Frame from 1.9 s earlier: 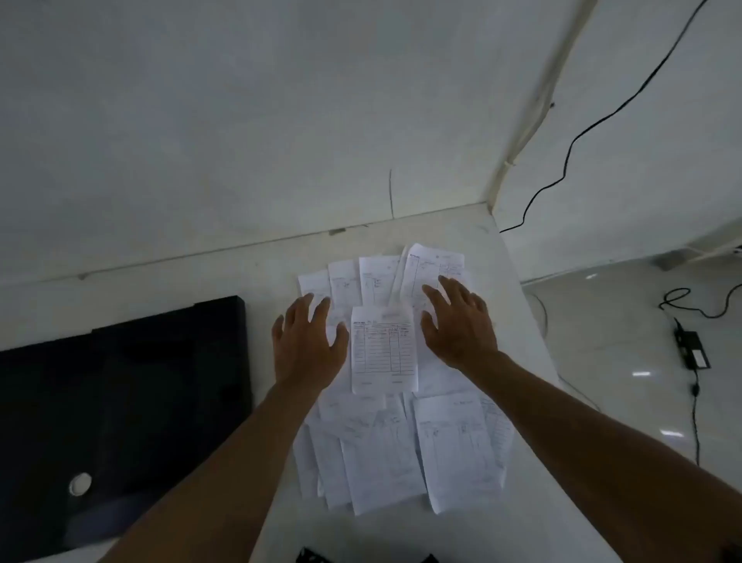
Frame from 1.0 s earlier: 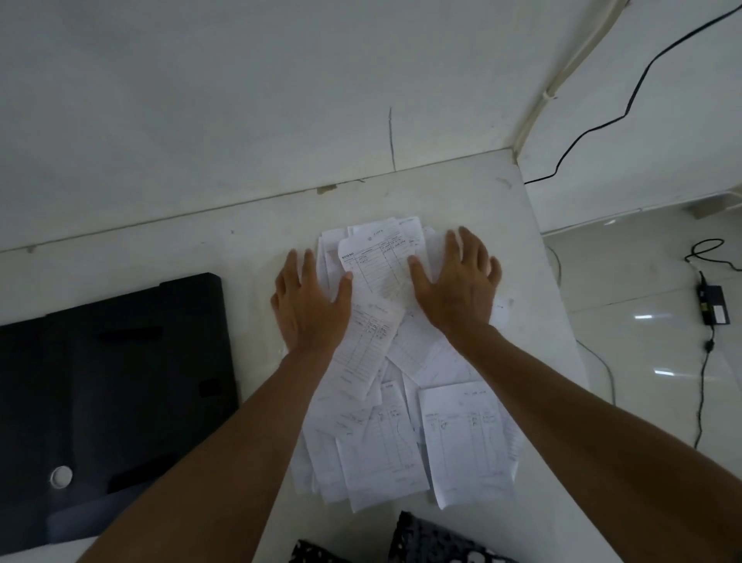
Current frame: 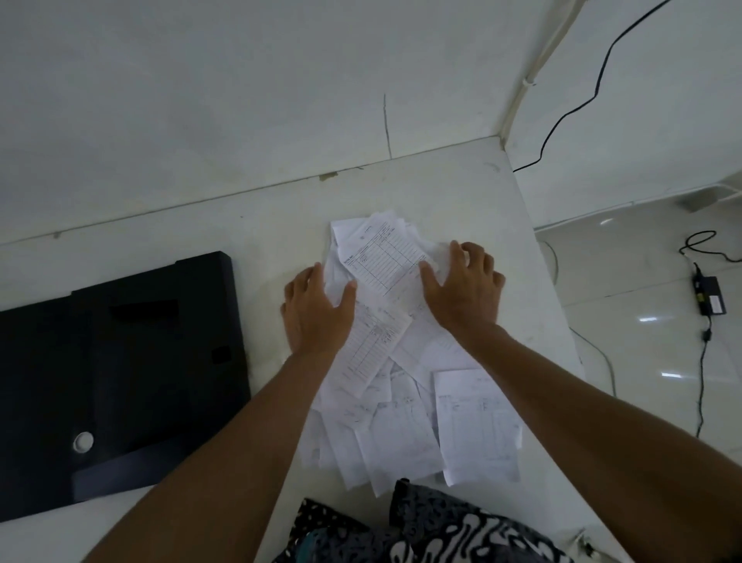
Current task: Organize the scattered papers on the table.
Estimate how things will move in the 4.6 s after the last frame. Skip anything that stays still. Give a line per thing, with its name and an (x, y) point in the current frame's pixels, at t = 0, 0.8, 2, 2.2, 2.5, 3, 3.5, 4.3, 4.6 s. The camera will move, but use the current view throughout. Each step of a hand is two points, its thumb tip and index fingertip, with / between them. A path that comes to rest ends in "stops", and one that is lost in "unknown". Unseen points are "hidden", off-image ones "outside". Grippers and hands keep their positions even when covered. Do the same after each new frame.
pile of white paper receipts: (397, 348) (394, 354) (403, 365) (401, 359) (401, 365) (392, 364) (379, 365) (378, 369) (385, 369)
left hand: (349, 282)/(317, 268) (324, 318)/(301, 312) (372, 369)/(325, 345) (370, 365)/(324, 339) (366, 364)/(325, 346) (359, 354)/(325, 335) (355, 360)/(337, 340) (350, 422)/(313, 389) (354, 441)/(323, 411)
right hand: (426, 264)/(454, 247) (436, 286)/(463, 269) (441, 352)/(471, 329) (429, 345)/(471, 319) (455, 333)/(464, 318) (463, 334)/(467, 323) (395, 349)/(437, 330) (416, 411)/(458, 376) (440, 439)/(495, 404)

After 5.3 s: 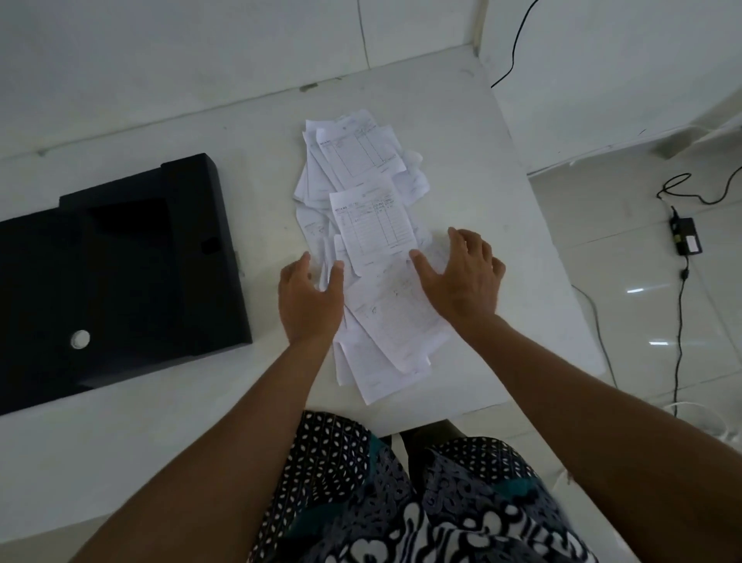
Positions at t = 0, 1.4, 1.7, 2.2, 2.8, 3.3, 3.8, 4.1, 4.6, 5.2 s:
left hand: (338, 263)/(309, 258) (350, 310)/(318, 293) (358, 296)/(331, 288) (353, 236)/(335, 232) (350, 219)/(330, 218) (348, 280)/(326, 265) (341, 347)/(317, 330) (353, 352)/(326, 338) (354, 322)/(340, 313) (369, 341)/(356, 323)
right hand: (417, 251)/(454, 229) (421, 287)/(457, 255) (427, 291)/(452, 267) (382, 237)/(408, 219) (400, 222)/(401, 211) (421, 281)/(443, 264) (423, 338)/(449, 326) (431, 338)/(449, 336) (408, 319)/(445, 290) (413, 342)/(442, 326)

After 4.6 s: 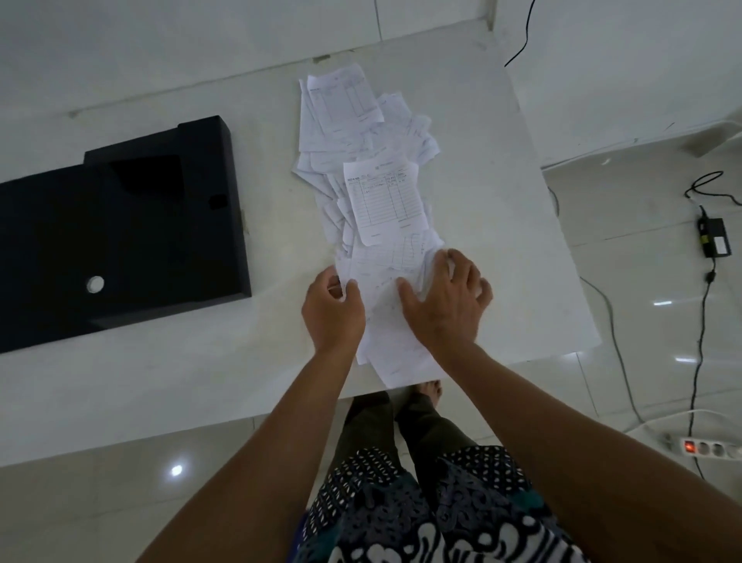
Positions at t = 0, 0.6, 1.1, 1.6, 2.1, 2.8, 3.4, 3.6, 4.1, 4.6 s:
pile of white paper receipts: (378, 221) (383, 216) (377, 206) (374, 202) (371, 206) (377, 205) (375, 197) (378, 196) (391, 182) (378, 163)
left hand: (348, 278)/(336, 270) (362, 298)/(352, 281) (355, 248)/(345, 255) (350, 216)/(338, 200) (349, 277)/(332, 248) (360, 224)/(360, 198) (361, 220)/(367, 196) (364, 221)/(370, 196) (367, 222)/(371, 197) (349, 213)/(348, 196)
right hand: (402, 279)/(442, 255) (406, 302)/(437, 290) (406, 247)/(431, 240) (413, 219)/(445, 210) (394, 287)/(450, 258) (399, 279)/(434, 271) (413, 276)/(420, 285) (435, 266)/(438, 273) (528, 236)/(536, 237) (418, 177)/(428, 192)

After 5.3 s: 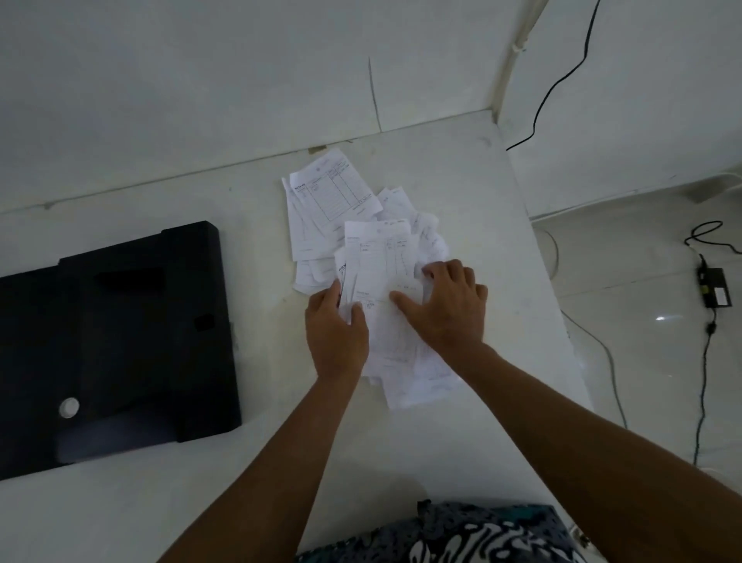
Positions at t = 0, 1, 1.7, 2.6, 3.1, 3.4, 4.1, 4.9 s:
pile of white paper receipts: (373, 279) (370, 284) (370, 282) (381, 286) (387, 293) (383, 290) (383, 283) (382, 291)
left hand: (354, 304)/(338, 282) (343, 306)/(326, 286) (315, 247)/(301, 250) (328, 217)/(320, 212) (340, 303)/(321, 296) (361, 321)/(363, 318) (329, 243)/(305, 233) (337, 223)/(339, 234)
right hand: (394, 293)/(427, 269) (399, 302)/(431, 280) (396, 239)/(432, 221) (391, 211)/(403, 191) (436, 259)/(465, 242) (411, 312)/(436, 298) (414, 226)/(430, 218) (435, 235)/(430, 234)

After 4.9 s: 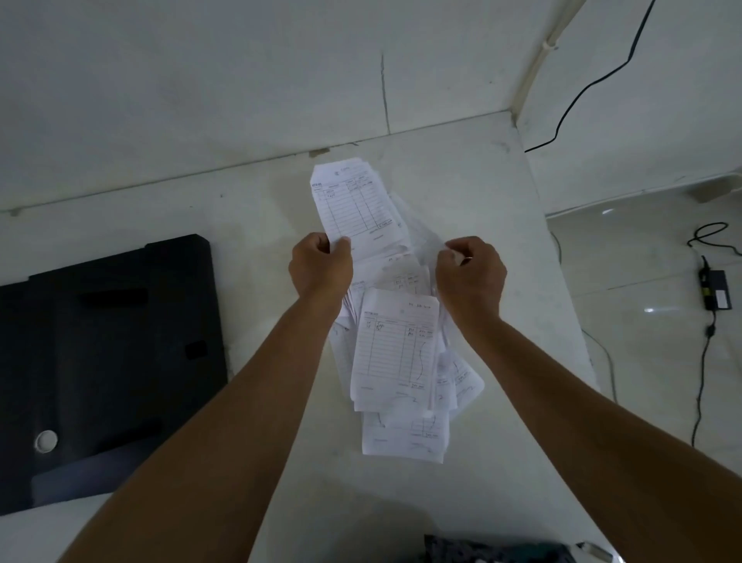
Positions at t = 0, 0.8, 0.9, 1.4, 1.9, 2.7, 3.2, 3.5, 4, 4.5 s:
pile of white paper receipts: (392, 313) (403, 328) (403, 329) (408, 320) (408, 319) (434, 293) (405, 351) (399, 353) (392, 353) (391, 349)
left hand: (342, 239)/(345, 250) (355, 262)/(358, 244) (361, 263)/(343, 244) (381, 306)/(367, 286) (405, 348)/(393, 304) (404, 349)/(392, 301) (342, 361)/(335, 330) (337, 370)/(350, 399) (355, 353)/(344, 389) (369, 312)/(334, 295)
right hand: (451, 253)/(445, 251) (393, 236)/(419, 231) (397, 243)/(412, 239) (426, 230)/(427, 231) (438, 235)/(432, 228) (537, 184)/(531, 177) (457, 322)/(451, 302) (446, 355)/(472, 342) (422, 366)/(466, 341) (430, 274)/(456, 260)

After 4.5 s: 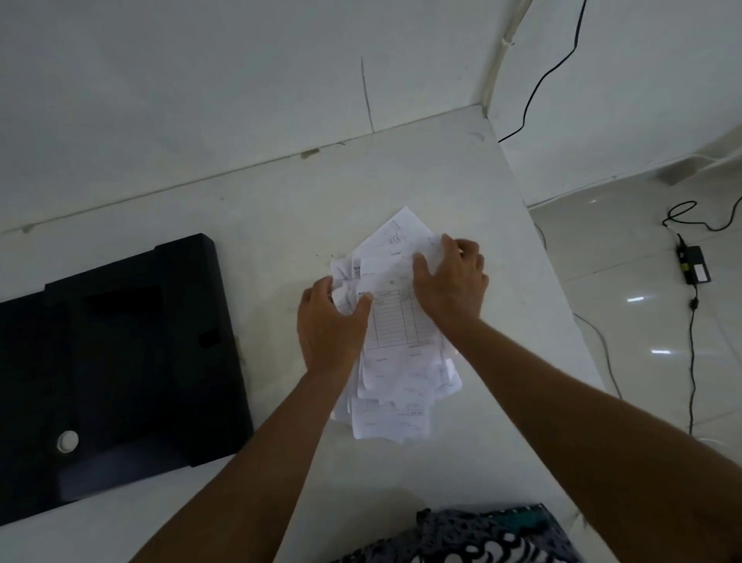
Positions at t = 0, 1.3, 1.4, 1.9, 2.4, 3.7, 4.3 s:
pile of white paper receipts: (392, 325) (395, 353) (395, 352) (390, 355) (387, 364) (382, 333) (384, 328)
left hand: (368, 291)/(334, 278) (375, 259)/(373, 240) (376, 263)/(375, 250) (347, 338)/(351, 341) (355, 341)/(322, 320) (349, 336)/(353, 325) (310, 311)/(314, 291)
right hand: (422, 252)/(444, 239) (370, 361)/(393, 311) (372, 367)/(398, 318) (421, 348)/(447, 326) (397, 376)/(442, 327) (409, 331)/(449, 312) (421, 327)/(433, 299)

